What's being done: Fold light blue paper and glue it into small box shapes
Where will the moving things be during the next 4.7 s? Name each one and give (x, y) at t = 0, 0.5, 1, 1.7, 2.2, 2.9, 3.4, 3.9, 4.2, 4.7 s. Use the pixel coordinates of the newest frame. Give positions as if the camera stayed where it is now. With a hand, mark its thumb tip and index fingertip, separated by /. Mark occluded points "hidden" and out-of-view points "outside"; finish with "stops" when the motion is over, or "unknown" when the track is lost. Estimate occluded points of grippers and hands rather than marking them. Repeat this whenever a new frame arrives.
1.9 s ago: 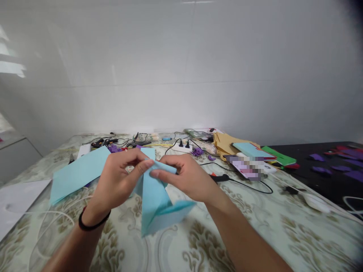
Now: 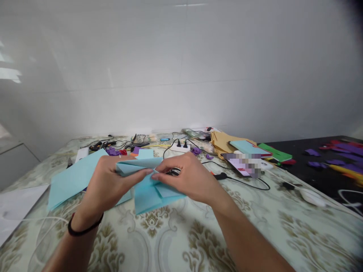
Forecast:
creased light blue paper: (150, 184) (148, 183) (115, 169) (134, 162) (149, 163) (159, 204) (162, 242) (138, 224) (147, 233) (146, 182)
left hand: (149, 171)/(145, 174) (146, 167)/(140, 183) (96, 146)/(86, 167) (121, 151)/(115, 163) (147, 168)/(141, 168) (149, 200)/(154, 203) unknown
right hand: (153, 175)/(154, 180) (149, 176)/(152, 184) (158, 182)/(160, 188) (159, 165)/(162, 164) (157, 157)/(159, 146) (166, 201)/(161, 203) (165, 240)/(163, 245) (193, 214)/(192, 223) (182, 228)/(179, 239) (182, 164)/(183, 173)

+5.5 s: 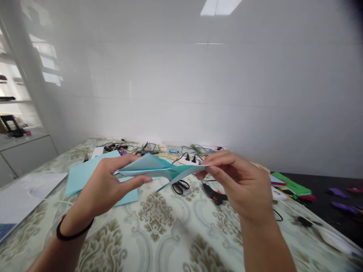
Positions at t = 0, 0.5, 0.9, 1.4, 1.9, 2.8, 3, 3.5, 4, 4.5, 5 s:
creased light blue paper: (162, 171) (160, 188) (154, 207) (149, 203) (150, 199) (151, 208) (155, 203) (164, 211) (160, 196) stops
left hand: (151, 178)/(149, 164) (160, 182)/(155, 185) (163, 180)/(154, 188) (157, 193)/(156, 185) (159, 192)/(156, 182) (164, 190)/(143, 191) (164, 176)/(152, 188) (163, 176)/(160, 184) (150, 163)/(147, 172) (153, 166)/(149, 172) (156, 171)/(150, 174)
right hand: (206, 165)/(206, 169) (166, 193)/(171, 198) (160, 195)/(173, 200) (159, 198)/(168, 199) (159, 179)/(170, 186) (163, 172)/(173, 187) (163, 174)/(167, 178) (163, 183)/(168, 184) (161, 190)/(163, 184) (158, 189)/(161, 184) (161, 180)/(165, 183)

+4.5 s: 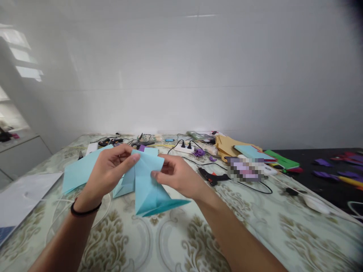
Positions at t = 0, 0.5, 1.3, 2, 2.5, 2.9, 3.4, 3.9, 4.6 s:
creased light blue paper: (150, 184) (151, 185) (137, 164) (163, 233) (174, 246) (171, 216) (164, 218) (163, 219) (165, 216)
left hand: (142, 156)/(139, 163) (146, 161)/(140, 165) (125, 145)/(126, 163) (121, 231)/(148, 237) (152, 270)/(170, 263) (158, 250)/(173, 237) (160, 240)/(168, 225) (159, 241)/(170, 230) (163, 239)/(167, 228)
right hand: (149, 178)/(151, 173) (151, 169)/(156, 172) (165, 188)/(158, 174) (194, 223)/(185, 231) (192, 223)/(170, 215) (170, 187)/(169, 189) (172, 205)/(168, 193) (173, 212)/(174, 212) (177, 218)/(172, 219)

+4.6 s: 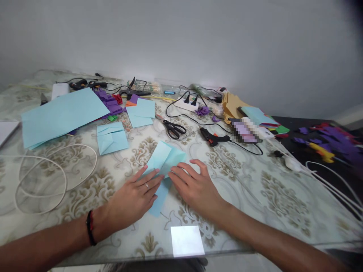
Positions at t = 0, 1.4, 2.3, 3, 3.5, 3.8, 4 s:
creased light blue paper: (161, 174) (155, 181) (162, 181) (170, 174) (169, 175) stops
left hand: (158, 194)/(163, 184) (160, 202)/(160, 190) (151, 159)/(149, 137) (170, 151)/(167, 152) (172, 151)/(165, 158) (172, 151)/(168, 160) unknown
right hand: (175, 177)/(169, 177) (171, 194)/(160, 177) (178, 180)/(160, 171) (173, 171)/(170, 166) (170, 169)/(168, 159) stops

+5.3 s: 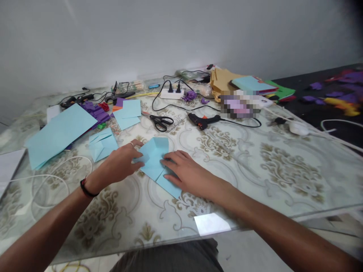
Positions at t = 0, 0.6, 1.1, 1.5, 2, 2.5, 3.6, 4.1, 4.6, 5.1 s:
creased light blue paper: (159, 165) (154, 168) (151, 169) (146, 166) (148, 171) (147, 174) (142, 169) (143, 172) stops
left hand: (142, 163)/(138, 166) (134, 159)/(135, 140) (142, 173)/(141, 166) (137, 166)/(138, 177) (139, 175)/(139, 156) (132, 167)/(133, 153) (132, 175)/(139, 165) (140, 190)/(141, 174) (142, 190)/(141, 177) (142, 190)/(142, 178)
right hand: (165, 175)/(160, 163) (152, 171)/(154, 173) (148, 173)/(152, 177) (148, 172)/(145, 173) (149, 180)/(142, 175) (149, 186)/(148, 180) (151, 184)/(145, 176) (151, 183)/(145, 178) (143, 178)/(135, 170) (139, 176)/(131, 163)

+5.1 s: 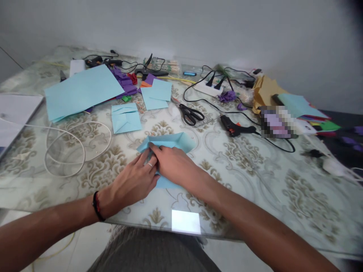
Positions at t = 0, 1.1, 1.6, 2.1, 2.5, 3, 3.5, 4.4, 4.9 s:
creased light blue paper: (163, 158) (166, 161) (166, 159) (165, 167) (164, 167) (164, 168) (165, 166) (171, 170) (166, 183)
left hand: (158, 174)/(159, 162) (158, 174)/(164, 160) (158, 175)/(167, 161) (163, 178)/(174, 173) (153, 167)/(162, 155) (148, 174)/(160, 157) (149, 161)/(154, 157) (163, 169)/(181, 161) (158, 179)/(175, 180)
right hand: (158, 160)/(150, 144) (186, 167)/(178, 149) (186, 142)/(183, 124) (183, 159)/(168, 153) (175, 167)/(167, 155) (181, 176)/(173, 157) (187, 173)/(180, 160) (204, 175)/(194, 165) (187, 175)/(174, 166)

